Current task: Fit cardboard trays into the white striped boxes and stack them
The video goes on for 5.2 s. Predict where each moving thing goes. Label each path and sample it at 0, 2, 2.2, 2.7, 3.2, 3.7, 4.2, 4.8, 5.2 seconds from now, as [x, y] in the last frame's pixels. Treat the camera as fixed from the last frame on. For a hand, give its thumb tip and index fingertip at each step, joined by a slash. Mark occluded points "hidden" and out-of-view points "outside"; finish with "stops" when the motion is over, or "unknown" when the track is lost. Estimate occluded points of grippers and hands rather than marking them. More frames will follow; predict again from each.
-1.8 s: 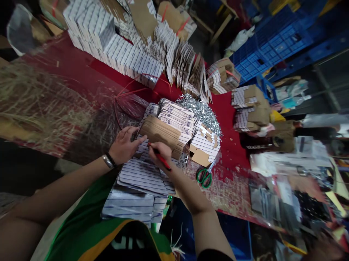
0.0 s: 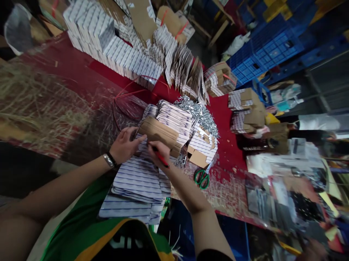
red pen: [160, 156] hidden [211, 144] [154, 160] [204, 153] [158, 158] [152, 158] [170, 146] [154, 155]
left hand: [138, 144]/[145, 136] [142, 142]/[149, 135] [134, 154]/[140, 151] [141, 144]/[150, 134] [140, 150]/[145, 146] [139, 157]/[147, 131] [140, 151]/[147, 132] [131, 157]/[136, 148] [141, 142]/[147, 130]

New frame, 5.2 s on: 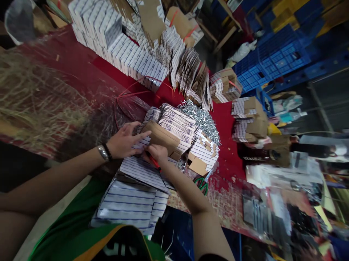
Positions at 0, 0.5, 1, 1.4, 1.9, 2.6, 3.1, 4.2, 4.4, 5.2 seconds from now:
red pen: [153, 161] [209, 152] [154, 160] [190, 155] [154, 157] [160, 152] [184, 149] [197, 139] [165, 149] [189, 143]
left hand: [140, 148]/[147, 134] [137, 150]/[141, 146] [140, 144]/[148, 134] [140, 146]/[145, 142] [141, 143]/[148, 134] [130, 142]/[141, 135] [141, 141]/[146, 137] [135, 149]/[138, 141] [130, 142]/[141, 136] [132, 147]/[139, 140]
right hand: [144, 151]/[145, 153] [189, 137]/[189, 140] [144, 150]/[145, 152] [175, 138]/[174, 141] [144, 150]/[144, 150] [149, 148]/[149, 147] [174, 134]/[173, 137] [178, 132]/[179, 134] [153, 144]/[153, 144] [173, 136]/[174, 137]

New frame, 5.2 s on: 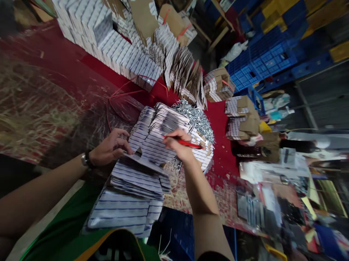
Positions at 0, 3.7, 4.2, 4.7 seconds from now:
red pen: [184, 143] hidden hidden [208, 169]
stack of striped and brown box blanks: [168, 127] [159, 139] [158, 169] [140, 141]
left hand: [125, 149]/[133, 142] [159, 125]/[155, 116] [138, 199]/[139, 179] [126, 171]/[123, 153]

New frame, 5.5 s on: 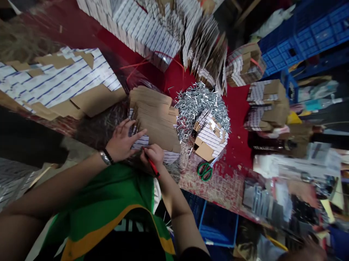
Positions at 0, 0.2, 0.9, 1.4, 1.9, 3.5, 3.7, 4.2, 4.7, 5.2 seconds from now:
red pen: [153, 165] [152, 165] [165, 157] [161, 160] [166, 154] [187, 144] [180, 133] [155, 157] [174, 133] [155, 152]
left hand: [138, 146]/[145, 131] [139, 146]/[146, 133] [116, 161]/[126, 159] [138, 145]/[147, 134] [120, 162]/[133, 153] [135, 144]/[142, 137] [127, 156]/[131, 147] [135, 140]/[143, 128] [125, 151]/[123, 145] [132, 142]/[138, 130]
right hand: [142, 151]/[143, 156] [142, 151]/[145, 157] [150, 152]/[152, 154] [150, 147]/[151, 151] [150, 150]/[151, 151] [167, 130]/[168, 135] [161, 133]/[163, 134] [138, 147]/[143, 149] [156, 135]/[159, 135] [139, 145]/[144, 147]

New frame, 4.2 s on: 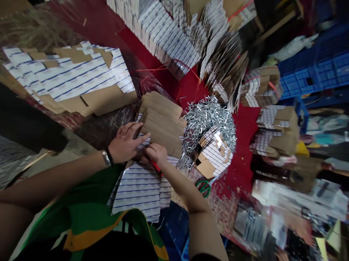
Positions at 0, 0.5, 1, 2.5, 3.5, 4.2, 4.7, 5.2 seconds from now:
red pen: [155, 167] [181, 150] [157, 162] [187, 139] [191, 133] [191, 145] [160, 150] [176, 147]
left hand: [138, 146]/[149, 136] [127, 160]/[127, 155] [135, 149]/[144, 137] [127, 166]/[130, 160] [130, 156]/[133, 153] [139, 141]/[145, 133] [122, 167]/[139, 166] [140, 137]/[147, 127]
right hand: [140, 153]/[145, 156] [163, 149]/[164, 148] [141, 152]/[146, 155] [164, 138]/[167, 139] [171, 132]/[173, 133] [176, 130]/[177, 134] [147, 144]/[147, 145] [162, 134]/[164, 136]

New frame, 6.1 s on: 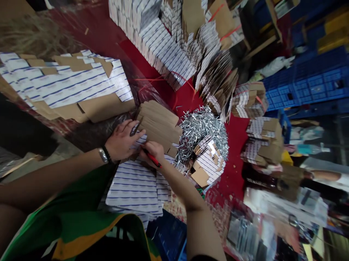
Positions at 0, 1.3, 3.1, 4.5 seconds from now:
red pen: [153, 159] [214, 140] [187, 133] [162, 141]
left hand: [137, 147]/[144, 133] [133, 150]/[137, 146] [121, 179]/[137, 177] [118, 153]/[137, 148]
right hand: [140, 149]/[142, 150] [194, 127]/[197, 132] [165, 135]/[167, 134] [147, 136]/[147, 135]

